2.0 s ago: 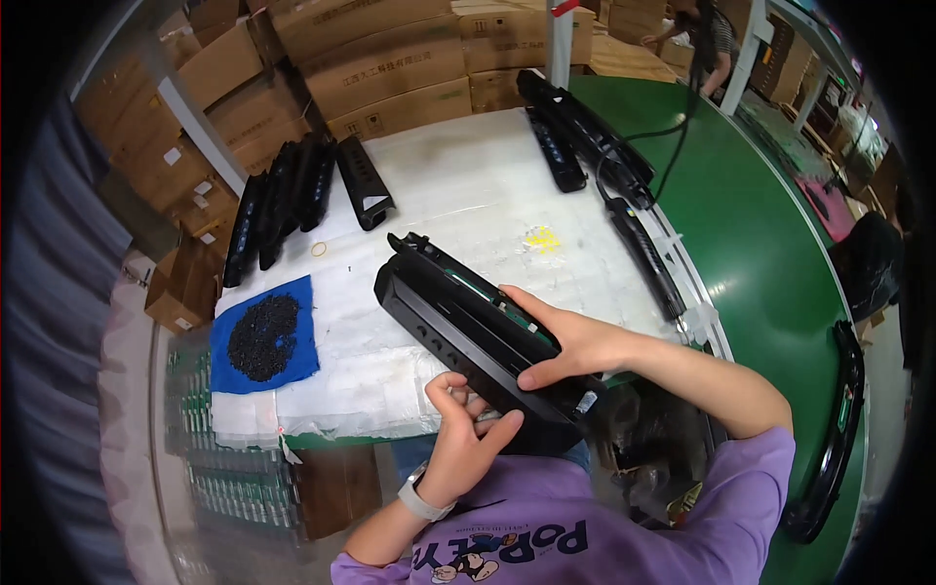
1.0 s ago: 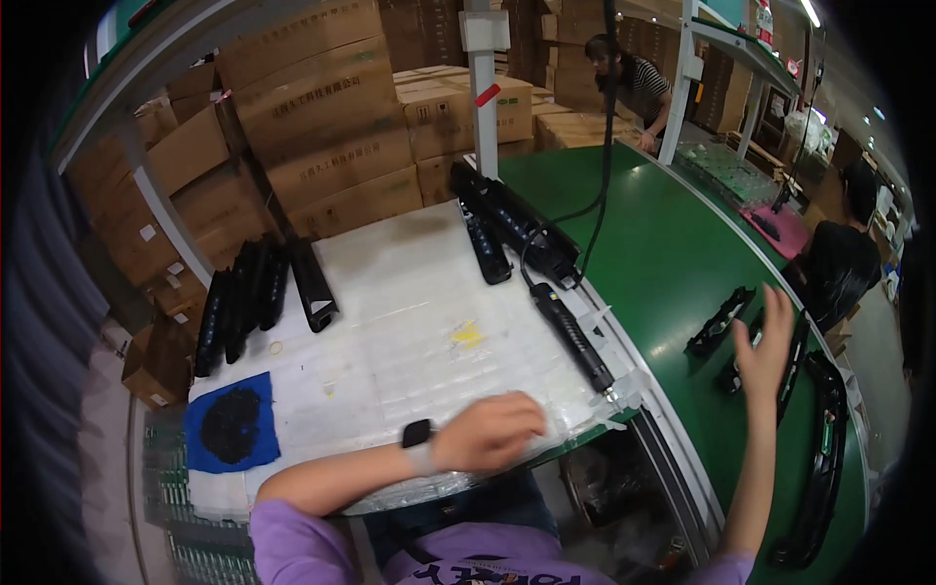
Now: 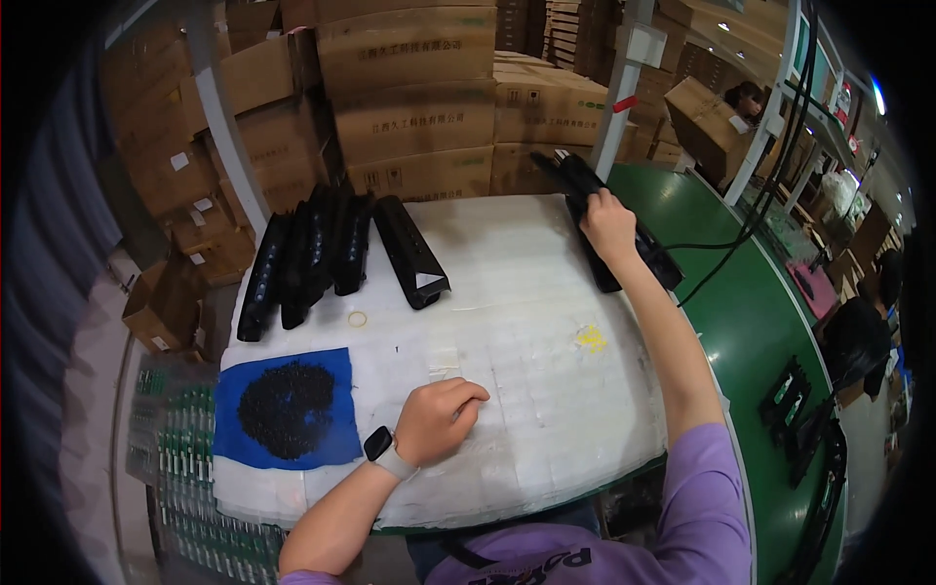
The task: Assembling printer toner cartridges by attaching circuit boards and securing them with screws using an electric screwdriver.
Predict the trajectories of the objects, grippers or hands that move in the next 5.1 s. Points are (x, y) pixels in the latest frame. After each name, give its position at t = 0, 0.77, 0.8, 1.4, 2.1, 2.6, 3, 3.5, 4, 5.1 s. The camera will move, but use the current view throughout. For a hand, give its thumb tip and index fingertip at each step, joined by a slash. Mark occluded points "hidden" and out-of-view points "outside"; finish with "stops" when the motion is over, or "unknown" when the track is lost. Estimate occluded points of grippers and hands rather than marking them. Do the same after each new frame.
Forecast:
black plastic housing: (592, 197) (524, 373) (525, 374) (544, 355) (535, 449) stops
black plastic housing: (603, 212) (563, 286) (560, 290) (503, 382) (521, 376) (523, 385) (544, 390) (533, 400) (538, 398) (526, 424)
black plastic housing: (597, 256) (597, 256) (597, 256) (597, 256) (597, 256) (597, 256) (592, 236) (581, 282) (538, 360) (526, 375)
black plastic housing: hidden (605, 211) (605, 211) (605, 211) (605, 211) (605, 211) (605, 211) (605, 211) (605, 211) (546, 257)
left hand: (474, 400)/(482, 398) (473, 401)/(448, 346) (474, 401)/(448, 345) (462, 409)/(453, 353) (475, 416)/(476, 391) (496, 442)/(496, 379) (488, 441)/(504, 389) (484, 443)/(499, 398) (484, 440)/(487, 391) (473, 404)/(464, 356)
right hand: (591, 215)/(595, 205) (538, 405)/(527, 379) (540, 406)/(529, 381) (577, 380)/(579, 350) (548, 409)/(549, 378) (560, 393)/(557, 350) (586, 269)/(601, 242) (610, 318)/(613, 289) (609, 355)/(587, 350) (586, 268)/(575, 233)

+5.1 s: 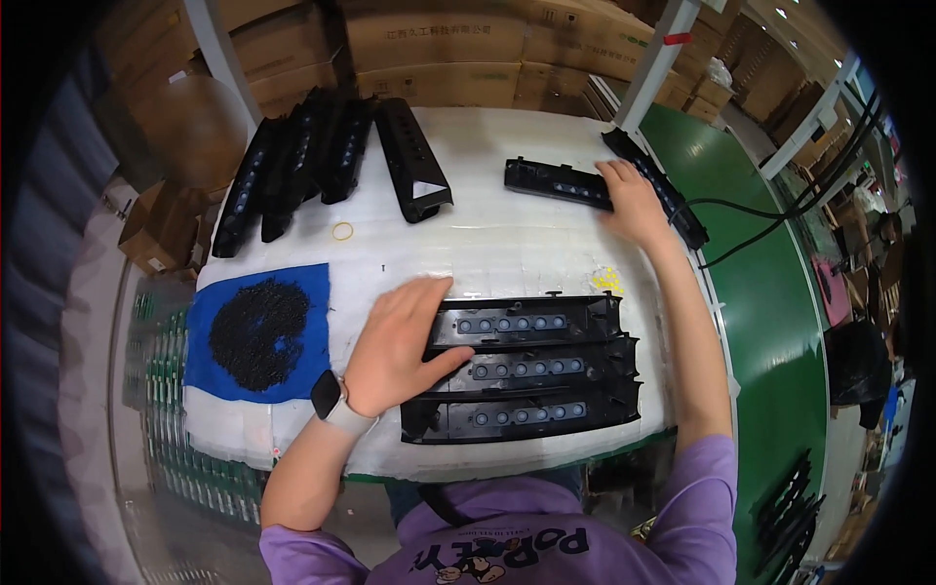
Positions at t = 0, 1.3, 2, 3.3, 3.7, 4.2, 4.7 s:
black plastic housing: (524, 322) (514, 343) stops
black plastic housing: (567, 184) (500, 292) (494, 291) (451, 274) stops
black plastic housing: (658, 187) (639, 176) (477, 232) (480, 301) (487, 305) (481, 301) (481, 295)
left hand: (457, 347)/(453, 289) (447, 334)/(441, 304) (450, 339)/(448, 305) (451, 342)/(417, 272) (458, 347)/(426, 276) (456, 342)/(422, 272) (450, 339)/(416, 267)
right hand: (611, 206)/(604, 164) (639, 190)/(662, 166) (539, 258)/(526, 212) (524, 306)/(536, 300) (536, 289)/(552, 281) (530, 282)/(544, 268) (515, 309)/(499, 254)

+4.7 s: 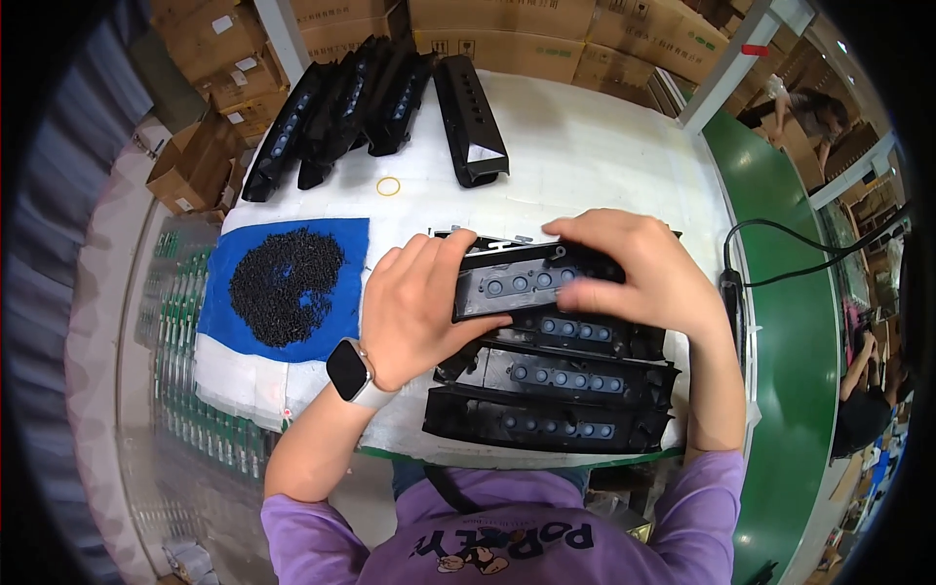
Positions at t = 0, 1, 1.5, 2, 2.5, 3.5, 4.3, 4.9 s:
black plastic housing: (512, 243) (560, 288) (464, 341) stops
black plastic housing: (550, 278) (554, 242) (460, 294) stops
clear plastic tray: hidden hidden (176, 458) (192, 465) (205, 487) (225, 522) (233, 541) (233, 541)
left hand: (495, 317)/(472, 234) (474, 287)/(469, 270) (182, 395)/(170, 386) (265, 473)/(233, 458) (275, 463)/(241, 446) (246, 442)/(232, 447) (258, 374)/(236, 367) (260, 372)/(241, 371)
right hand: (573, 297)/(564, 235) (578, 246)/(567, 212) (594, 240)/(583, 207) (510, 389)/(492, 340) (382, 543)/(358, 540) (349, 487)/(332, 487) (370, 453)/(356, 445) (378, 453)/(362, 446)

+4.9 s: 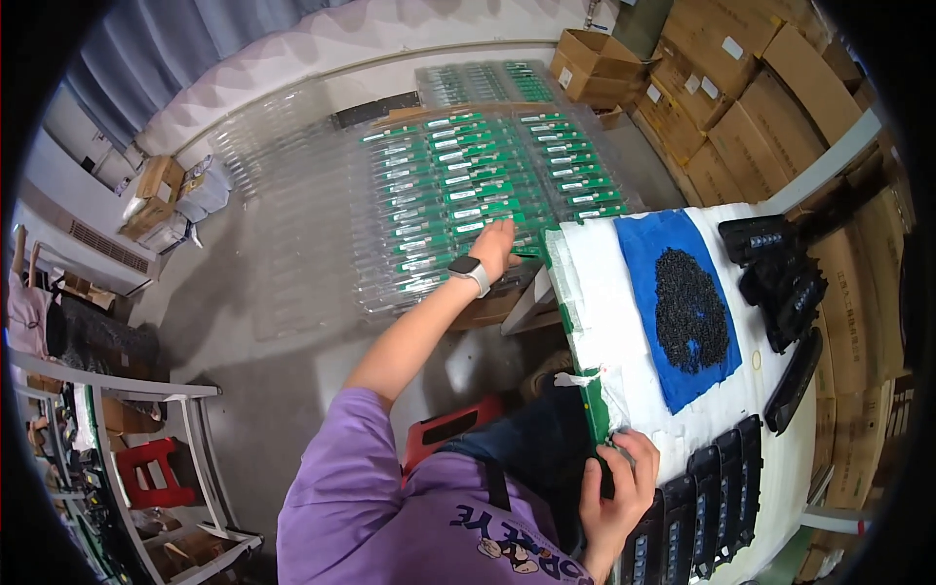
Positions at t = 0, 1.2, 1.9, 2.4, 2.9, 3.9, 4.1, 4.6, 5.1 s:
green circuit board: hidden hidden (475, 117) (711, 375) (751, 534) (743, 484) (741, 484) (742, 483) (769, 496)
green circuit board: hidden hidden hidden (723, 362) (733, 492) (723, 431) (716, 456) (703, 478) (711, 482)
green circuit board: hidden hidden hidden (728, 351) (762, 499) (748, 421) (750, 441) (748, 453) (752, 449)
green circuit board: hidden hidden hidden (736, 336) (770, 489) (758, 404) (759, 419) (750, 441) (751, 438)
left hand: (518, 256)/(509, 233) (497, 202)/(485, 184) (483, 105)/(475, 109) (733, 367)/(724, 362) (756, 528)/(746, 524) (766, 421)/(756, 433) (758, 451)/(751, 457) (747, 473)/(751, 466) (751, 474)/(752, 465)
right hand: (597, 463)/(607, 452) (592, 462)/(602, 451) (577, 474)/(595, 461) (607, 533)/(617, 521) (734, 540)/(740, 549) (742, 495)/(743, 494) (738, 495)/(739, 495) (738, 495)/(741, 497) (734, 519)/(750, 518)

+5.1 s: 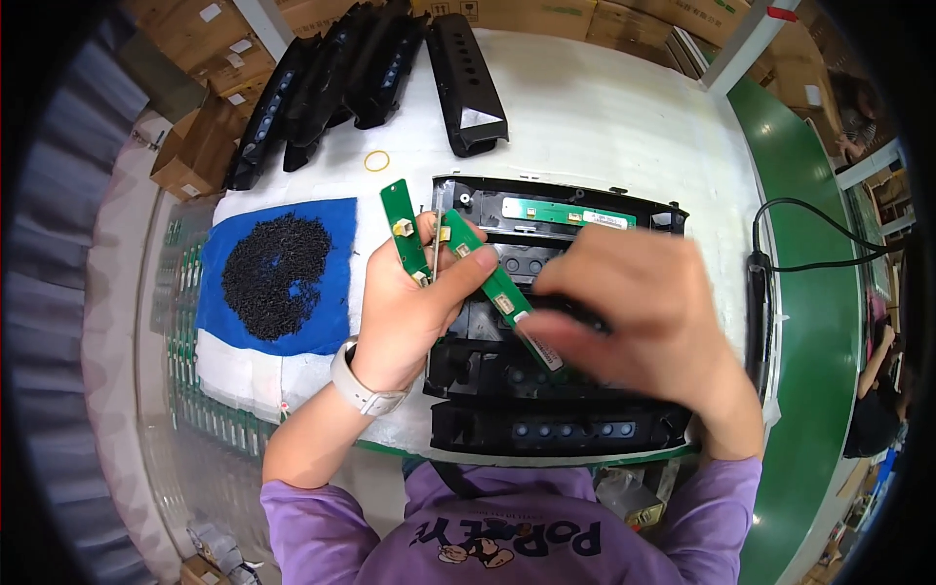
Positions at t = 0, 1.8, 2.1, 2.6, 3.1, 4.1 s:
green circuit board: (505, 295) (571, 268) stops
green circuit board: (437, 249) (443, 264) (431, 259) (566, 319) (560, 321) hidden
green circuit board: (412, 252) (404, 253) (407, 245) (391, 231) (407, 242) (452, 245)
left hand: (491, 254)/(480, 243) (389, 200)/(445, 194) (379, 210)/(438, 183) (355, 183)/(416, 184) (396, 192)/(456, 215) (370, 256)/(484, 222)
right hand: (551, 316)/(565, 289) (532, 291)/(533, 275) (475, 275)/(474, 259) (606, 330)/(611, 324) (599, 330)/(600, 327) (490, 301)/(494, 288)

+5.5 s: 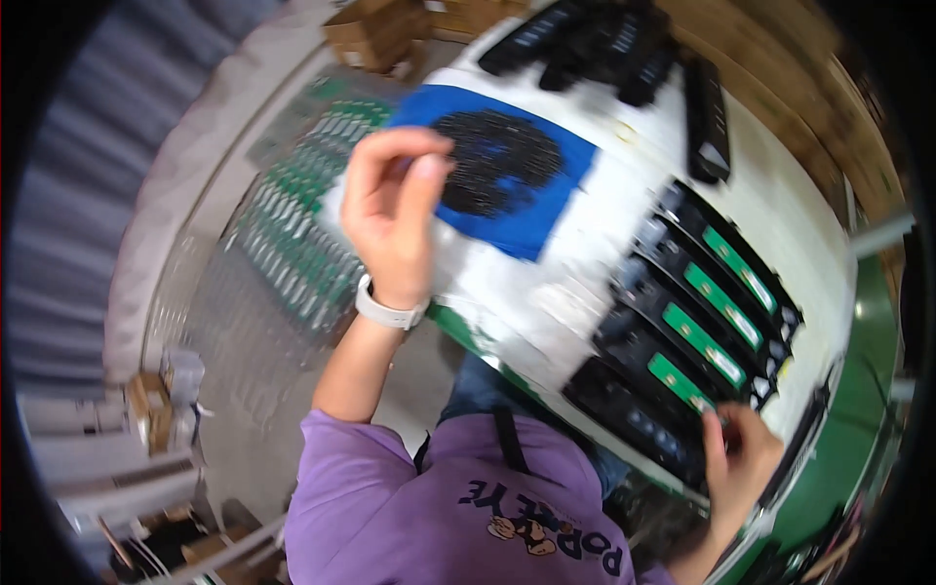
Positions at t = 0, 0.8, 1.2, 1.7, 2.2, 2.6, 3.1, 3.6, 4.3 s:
green circuit board: hidden (312, 221) (295, 219) (432, 307) (629, 380) (692, 413) (707, 518) (683, 514) (667, 465)
left hand: (428, 157)/(430, 140) (322, 224)/(313, 221) (302, 215)/(293, 219) (395, 322)/(340, 289) (596, 402)/(607, 426) (623, 455)/(650, 460) (514, 496)/(530, 482) (508, 473)/(521, 456) (503, 487)/(515, 473)
right hand: (713, 416)/(726, 417) (565, 418)/(566, 417) (563, 431)/(570, 434) (465, 376)/(470, 320) (649, 390)/(636, 370) (684, 437)/(661, 419) (688, 532)/(697, 514) (650, 523)/(669, 512) (675, 478)/(684, 477)

